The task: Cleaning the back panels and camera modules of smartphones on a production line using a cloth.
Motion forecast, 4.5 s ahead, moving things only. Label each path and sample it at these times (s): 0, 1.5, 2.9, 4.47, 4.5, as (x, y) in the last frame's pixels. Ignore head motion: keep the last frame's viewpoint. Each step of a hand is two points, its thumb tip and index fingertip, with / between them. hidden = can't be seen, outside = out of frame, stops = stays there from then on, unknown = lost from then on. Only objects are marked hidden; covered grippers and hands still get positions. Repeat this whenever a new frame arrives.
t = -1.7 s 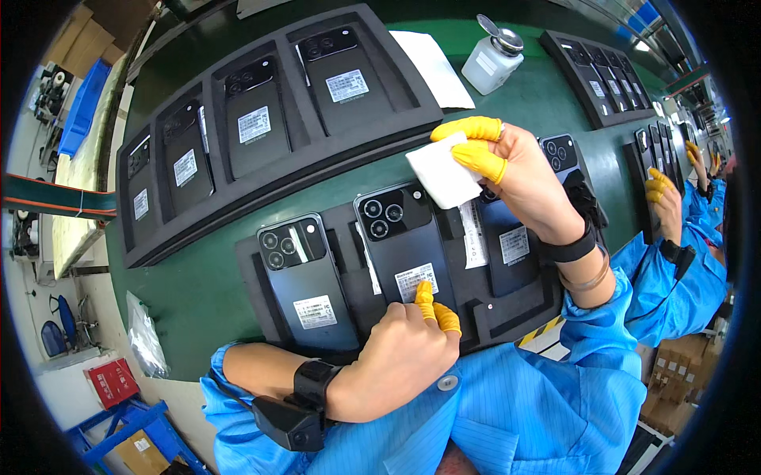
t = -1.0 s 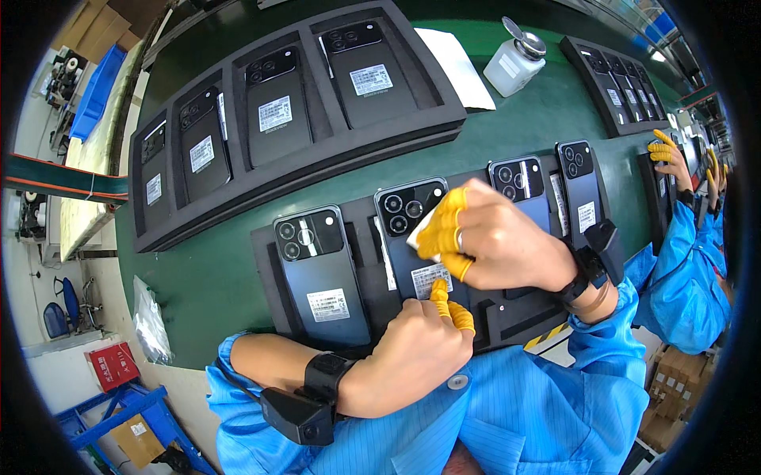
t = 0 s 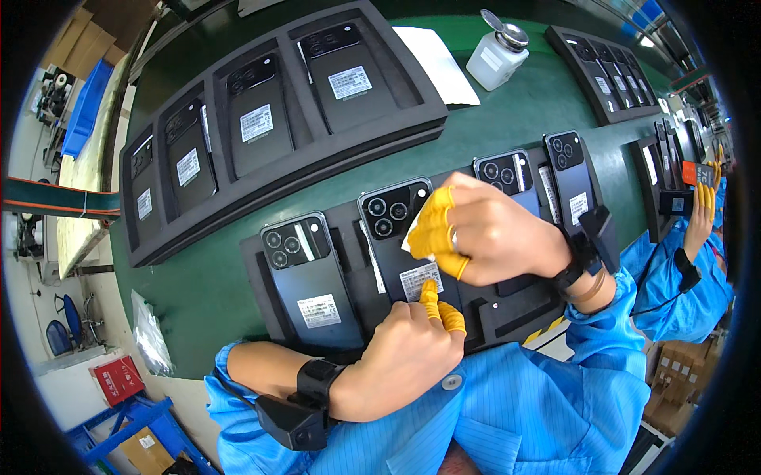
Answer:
white cleaning cloth: (417, 234) (382, 195) (402, 196) (399, 193) (410, 191)
right hand: (436, 257)/(438, 253) (404, 204)/(384, 195) (420, 221)/(409, 219) (422, 217)/(407, 212) (433, 214)/(419, 209)

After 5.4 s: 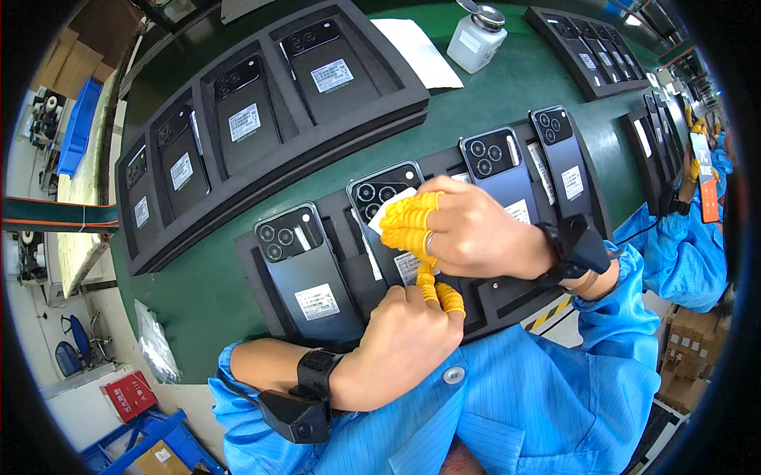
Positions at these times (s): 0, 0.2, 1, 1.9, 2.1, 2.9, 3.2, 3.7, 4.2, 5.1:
white cleaning cloth: (392, 213) (415, 202) (415, 199) (282, 189) (265, 230) (283, 240) (282, 243) (275, 229) (300, 227) (306, 236)
left hand: (430, 323)/(426, 312) (432, 322)/(426, 303) (430, 320)/(429, 303) (374, 333)/(367, 312) (376, 337)/(375, 308) (378, 343)/(380, 313) (375, 343)/(377, 314) (376, 344)/(378, 314) (376, 342)/(377, 310) (378, 342)/(380, 308)
right hand: (425, 248)/(393, 236) (433, 233)/(421, 225) (444, 229)/(429, 221) (284, 184)/(271, 176) (294, 238)/(265, 234) (329, 264)/(308, 263) (333, 259)/(312, 256) (316, 248)/(284, 246) (347, 252)/(318, 248) (345, 265)/(317, 261)

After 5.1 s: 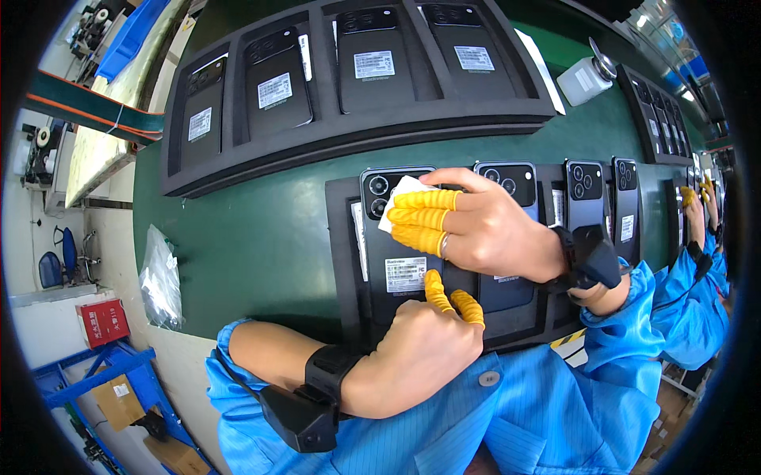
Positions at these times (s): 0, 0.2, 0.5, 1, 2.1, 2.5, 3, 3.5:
white cleaning cloth: (402, 203) (437, 198) (417, 171) (400, 217) (397, 208) (384, 188) (377, 194) (374, 192)
left hand: (443, 331)/(454, 296) (437, 334)/(450, 300) (439, 330)/(451, 297) (436, 330)/(448, 297) (446, 330)/(443, 319) (447, 326)/(455, 293) (442, 328)/(450, 298) (441, 328)/(440, 325)
right hand: (434, 245)/(409, 233) (478, 234)/(461, 226) (450, 204)/(428, 189) (434, 263)/(407, 242) (427, 254)/(410, 239) (413, 231)/(393, 212) (411, 232)/(388, 220) (403, 229)/(373, 218)

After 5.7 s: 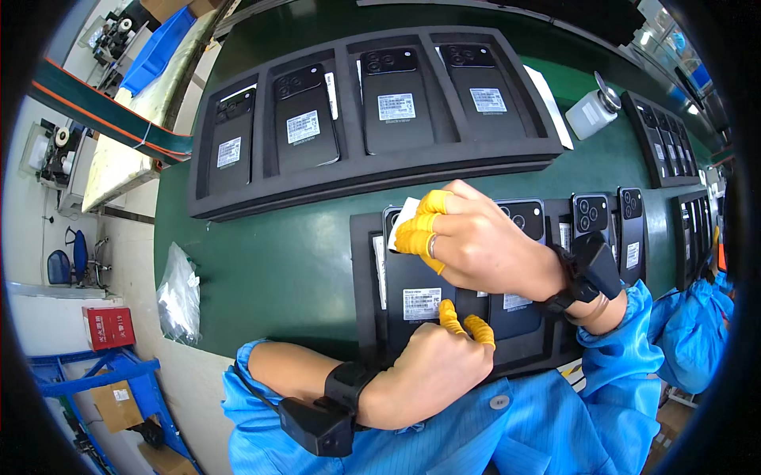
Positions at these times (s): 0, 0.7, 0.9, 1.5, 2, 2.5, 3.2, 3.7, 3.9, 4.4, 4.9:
white cleaning cloth: (404, 224) (435, 220) (416, 210) (426, 204) (448, 205) (425, 246) (447, 229) (547, 223) (595, 210) (638, 234) (623, 211)
black foam tray with four blue phones: (554, 283) (554, 283) (554, 283) (554, 283) (554, 283) (554, 283) (554, 283) (559, 284) (561, 283) (540, 274) (475, 289)
left hand: (456, 354)/(468, 324) (458, 353)/(457, 345) (457, 354)/(467, 325) (454, 352)/(465, 324) (452, 354)/(465, 324) (454, 354)/(462, 327) (454, 352)/(461, 329) (460, 343)/(452, 316) (475, 361)/(483, 331) (472, 379)/(460, 370) (416, 392)/(409, 372)
right hand: (431, 260)/(414, 250) (449, 219)/(437, 210) (437, 227)/(421, 213) (450, 218)/(436, 203) (464, 218)/(452, 202) (451, 288)/(421, 275) (460, 265)/(452, 251) (560, 228)/(552, 214) (604, 215)/(600, 199) (647, 232)/(643, 218) (630, 218)/(624, 199)

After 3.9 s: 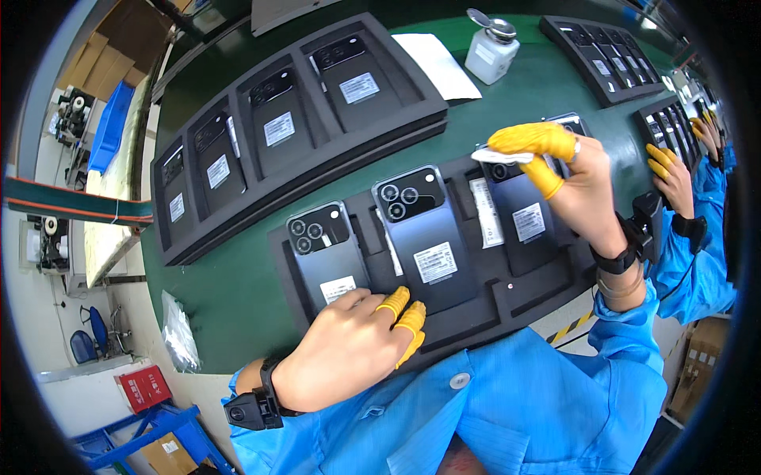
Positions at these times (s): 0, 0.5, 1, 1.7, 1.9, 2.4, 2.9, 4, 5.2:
white cleaning cloth: (501, 156) (597, 162) (554, 144) (452, 206) (433, 213) (432, 172) (450, 169) (437, 197) (471, 199)
black foam tray with four blue phones: (480, 246) (473, 238) (407, 269) (397, 265) stops
left hand: (412, 341)/(412, 310) (426, 358)/(411, 350) (370, 377)/(363, 359) (434, 322)/(435, 300) (435, 323)/(434, 302) (434, 323)/(434, 300) (435, 322)/(434, 301) stops
right hand: (516, 157)/(501, 142) (606, 157)/(598, 143) (565, 150)/(550, 130) (478, 248)/(458, 230) (461, 249)/(439, 233) (454, 201)/(434, 192) (466, 180)/(452, 167) (450, 203)/(438, 193) (489, 225)/(474, 217)

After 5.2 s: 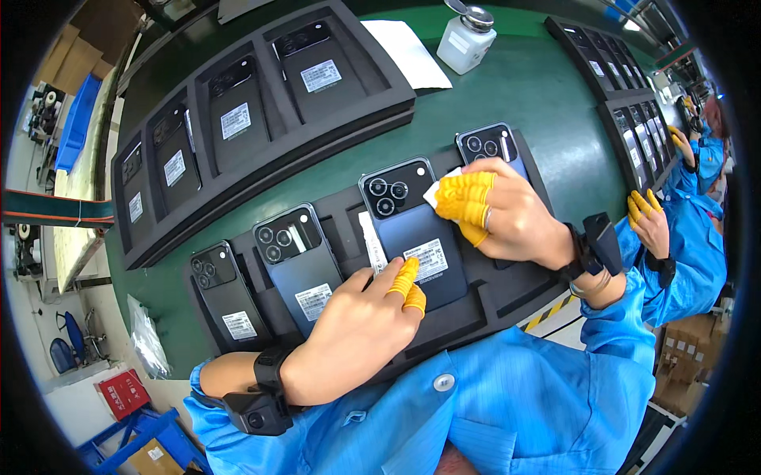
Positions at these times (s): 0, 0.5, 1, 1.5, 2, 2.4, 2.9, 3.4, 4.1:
white cleaning cloth: (441, 191) (402, 169) (383, 219) (445, 189) (439, 209) (529, 121) (495, 127) (484, 170) (473, 133)
left hand: (404, 322)/(398, 302) (396, 326)/(393, 307) (400, 304)/(403, 280) (396, 322)/(395, 311) (398, 319)/(400, 302) (441, 303)/(453, 279) (484, 286)/(474, 267) (480, 286)/(484, 261) (483, 289)/(489, 262)
right hand: (460, 218)/(444, 211) (420, 207)/(405, 194) (404, 251)/(406, 243) (461, 191)/(447, 187) (457, 228)/(441, 221) (541, 126)/(529, 109) (506, 136)/(494, 121) (502, 193)/(502, 186) (486, 138)/(478, 128)

